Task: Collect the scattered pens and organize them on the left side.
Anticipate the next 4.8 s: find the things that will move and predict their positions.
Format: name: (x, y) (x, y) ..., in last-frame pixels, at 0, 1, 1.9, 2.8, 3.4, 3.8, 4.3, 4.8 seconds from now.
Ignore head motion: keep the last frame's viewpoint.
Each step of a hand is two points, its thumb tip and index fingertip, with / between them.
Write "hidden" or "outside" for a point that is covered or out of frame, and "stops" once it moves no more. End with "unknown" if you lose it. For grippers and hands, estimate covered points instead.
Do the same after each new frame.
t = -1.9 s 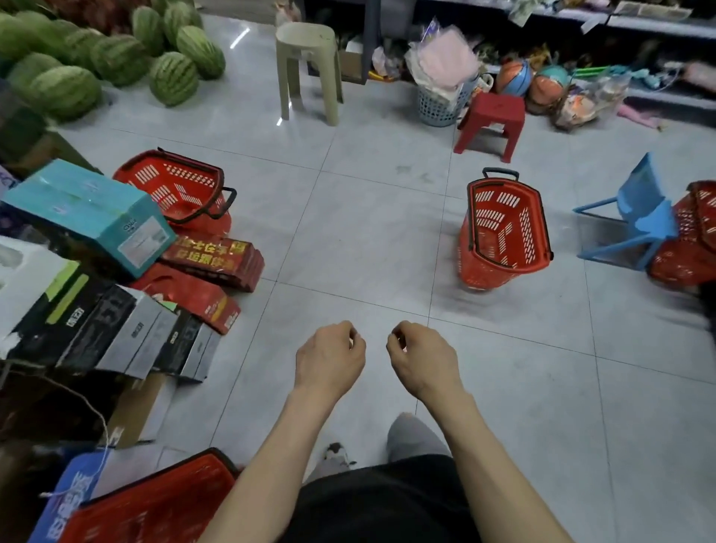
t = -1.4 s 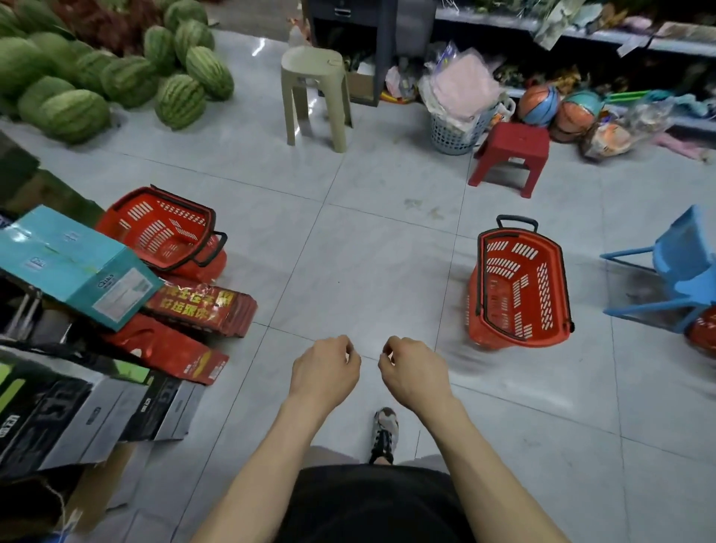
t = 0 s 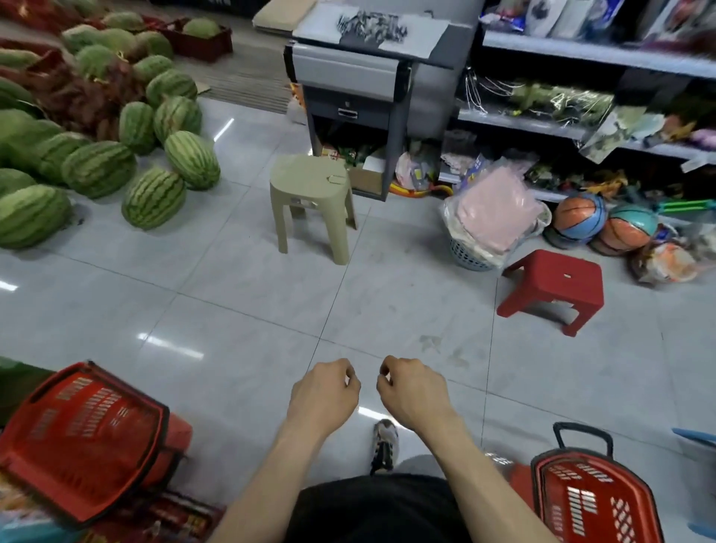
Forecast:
left hand: (350, 374)/(354, 376) (338, 158)/(341, 166) (382, 77)/(382, 85) (382, 30)/(381, 37) (381, 0)/(380, 8) outside/(374, 5) (358, 4)/(359, 8) (352, 7)/(355, 12)
right hand: (386, 371)/(387, 374) (367, 159)/(368, 168) (400, 83)/(402, 90) (402, 24)/(402, 31) (410, 10)/(411, 16) (409, 12)/(409, 17) (394, 8)/(397, 14) (386, 16)/(387, 17)

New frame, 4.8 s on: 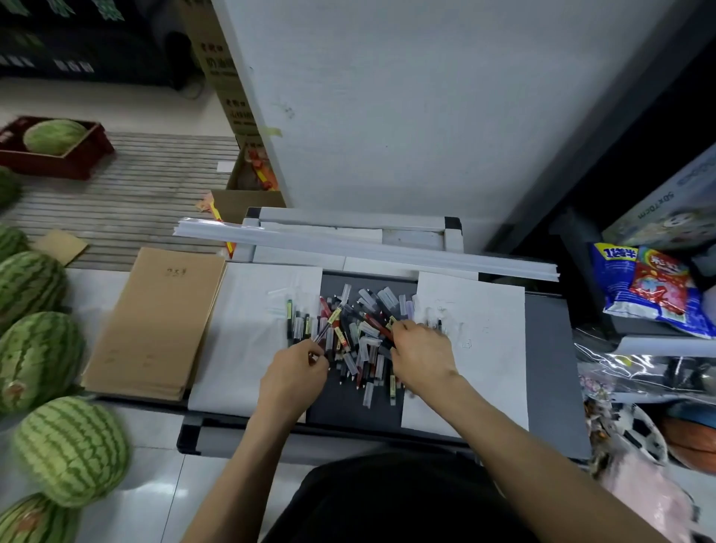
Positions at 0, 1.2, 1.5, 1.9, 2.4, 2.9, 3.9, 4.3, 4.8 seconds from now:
bunch of black and red pens: hidden hidden hidden hidden (317, 293) (340, 293) (321, 299) (295, 329) (292, 327)
bunch of blue, purple and red pens: (380, 327) (403, 337) (418, 345) (431, 345) (417, 332) (424, 296) (389, 297) (374, 304) (372, 306)
left hand: (321, 356)/(327, 354) (303, 317)/(330, 305) (300, 318)/(334, 318) (323, 316)/(336, 313) (319, 301)/(305, 313) (354, 306)/(353, 320) (325, 306)/(331, 320) (301, 346)/(303, 344) (302, 341)/(300, 341)
right hand: (401, 344)/(399, 332) (410, 356)/(398, 353) (420, 369)/(415, 356) (414, 335)/(427, 364) (406, 336)/(396, 351) (419, 305)/(422, 318) (393, 313)/(403, 307) (385, 320)/(384, 305) (379, 312)/(386, 301)

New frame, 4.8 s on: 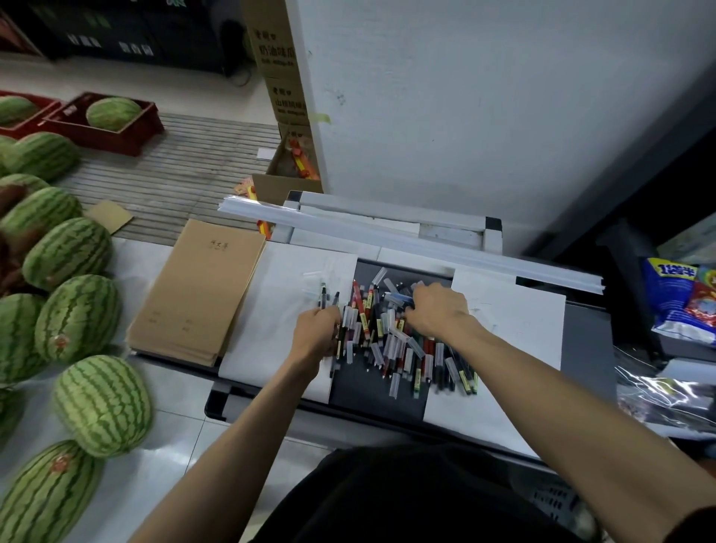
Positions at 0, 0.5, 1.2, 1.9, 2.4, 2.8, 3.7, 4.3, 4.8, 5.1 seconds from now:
bunch of black and red pens: (326, 308) (340, 286) (345, 293) (366, 288) (348, 275) (348, 316) (333, 352) (259, 351) (243, 320) (250, 331)
bunch of blue, purple and red pens: (405, 298) (449, 297) (498, 336) (499, 338) (459, 342) (457, 333) (450, 343) (346, 327) (299, 307) (300, 320)
left hand: (334, 324)/(332, 323) (357, 293)/(345, 308) (350, 288)/(353, 296) (385, 298)/(364, 308) (355, 277)/(351, 298) (358, 310)/(360, 312) (356, 332)/(342, 345) (287, 339)/(264, 358) (255, 306)/(252, 334) (252, 307)/(256, 332)
right hand: (411, 304)/(419, 294) (442, 291)/(439, 311) (490, 327)/(486, 335) (470, 330)/(493, 349) (456, 352)/(473, 351) (454, 346)/(470, 347) (429, 322)/(430, 333) (325, 320)/(321, 326) (272, 303)/(283, 328) (278, 305)/(281, 319)

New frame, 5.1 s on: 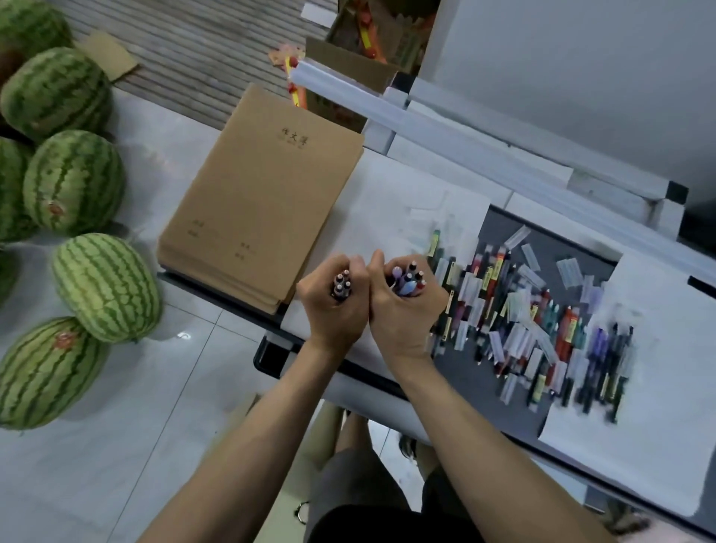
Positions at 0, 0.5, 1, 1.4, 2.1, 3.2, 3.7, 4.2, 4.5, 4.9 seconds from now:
bunch of black and red pens: (341, 287) (336, 257) (361, 189) (378, 191) (377, 205) (362, 213) (383, 219) stops
bunch of blue, purple and red pens: (407, 282) (374, 212) (439, 187) (462, 173) (496, 186) (476, 244) (507, 267) stops
handful of clear pen caps: hidden hidden hidden hidden hidden hidden hidden (424, 223) (351, 243) hidden
left hand: (349, 252)/(347, 288) (348, 247)/(345, 285) (350, 222)/(347, 245) (350, 225)/(347, 229) (349, 270)/(354, 234) (319, 269)/(355, 230) (387, 245)/(413, 223) (400, 242)/(412, 226) (344, 240)/(362, 233) (362, 240)/(355, 239)
right hand: (383, 255)/(388, 279) (371, 247)/(385, 261) (362, 231)/(367, 247) (362, 238)/(366, 248) (375, 262)/(367, 242) (369, 274)/(364, 262) (455, 278)/(445, 277) (442, 283)/(436, 264) (417, 309)/(412, 258) (409, 292)/(410, 261)

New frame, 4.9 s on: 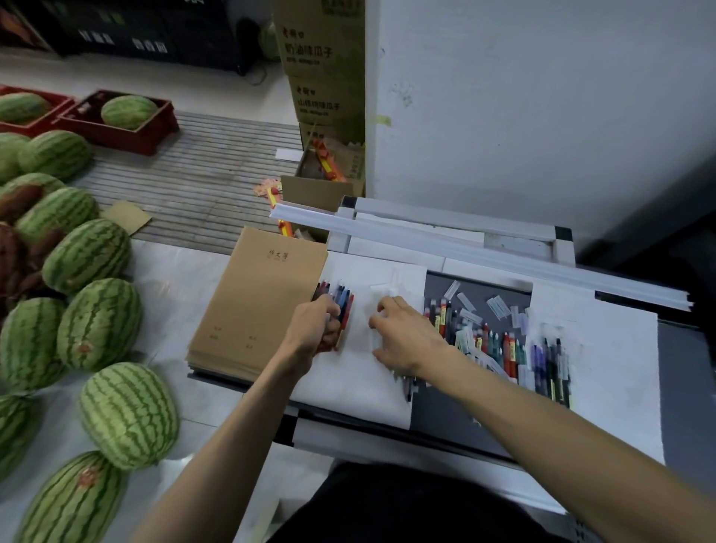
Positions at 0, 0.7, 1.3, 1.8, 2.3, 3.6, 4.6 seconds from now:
handful of clear pen caps: hidden hidden hidden hidden hidden (395, 290) (552, 383)
handful of clear pen caps: hidden hidden hidden (424, 333) (446, 350) (470, 324) (604, 417)
left hand: (334, 314)/(328, 314) (375, 283)/(377, 271) (353, 266)/(353, 278) (372, 269)/(363, 287) (396, 273)/(380, 281) (406, 297)/(397, 277) (568, 362)/(580, 378)
right hand: (379, 346)/(376, 323) (393, 336)/(373, 317) (376, 342)/(367, 316) (416, 314)/(416, 327) (435, 336)/(429, 327) (468, 309)/(446, 310) (624, 391)/(619, 396)

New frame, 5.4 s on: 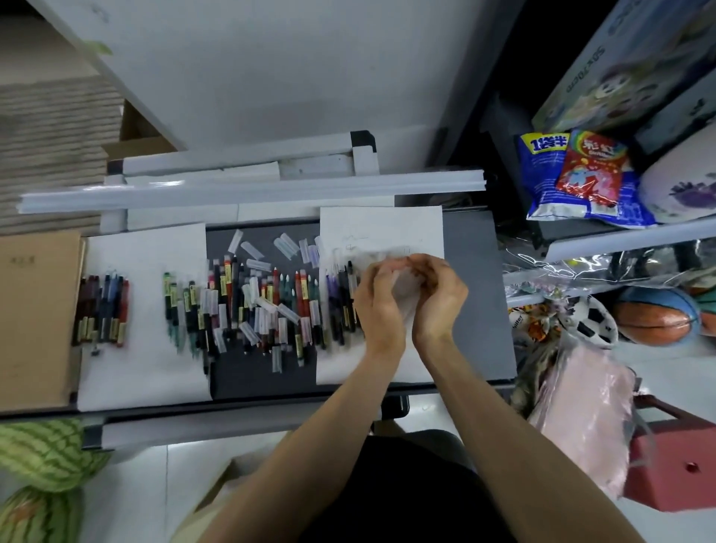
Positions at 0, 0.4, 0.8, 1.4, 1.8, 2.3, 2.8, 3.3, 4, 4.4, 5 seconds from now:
handful of clear pen caps: (401, 289) (406, 283) (377, 282) stops
handful of clear pen caps: (414, 291) (421, 284) (393, 286) stops
small bunch of green pens: (172, 308) (172, 308) (172, 308) (172, 308) (172, 308) (172, 308) (175, 324) (168, 324) (178, 266) (234, 290) (249, 324)
left hand: (386, 275)/(401, 274) (386, 269)/(400, 263) (368, 290)/(380, 284) (207, 328)/(218, 325) (133, 333)/(142, 325) (170, 333)/(144, 347) (141, 354)/(136, 342) (110, 372)/(113, 365) (161, 346)/(162, 339) (191, 337)/(164, 360) (173, 346)/(163, 366)
right hand: (431, 267)/(409, 263) (440, 264)/(420, 260) (407, 271)/(397, 266) (269, 308)/(275, 298) (212, 326)/(225, 320) (206, 345)/(217, 337) (162, 319)/(146, 312) (154, 313)/(148, 318) (172, 270)/(169, 270) (219, 293)/(205, 296) (235, 322)/(220, 328)

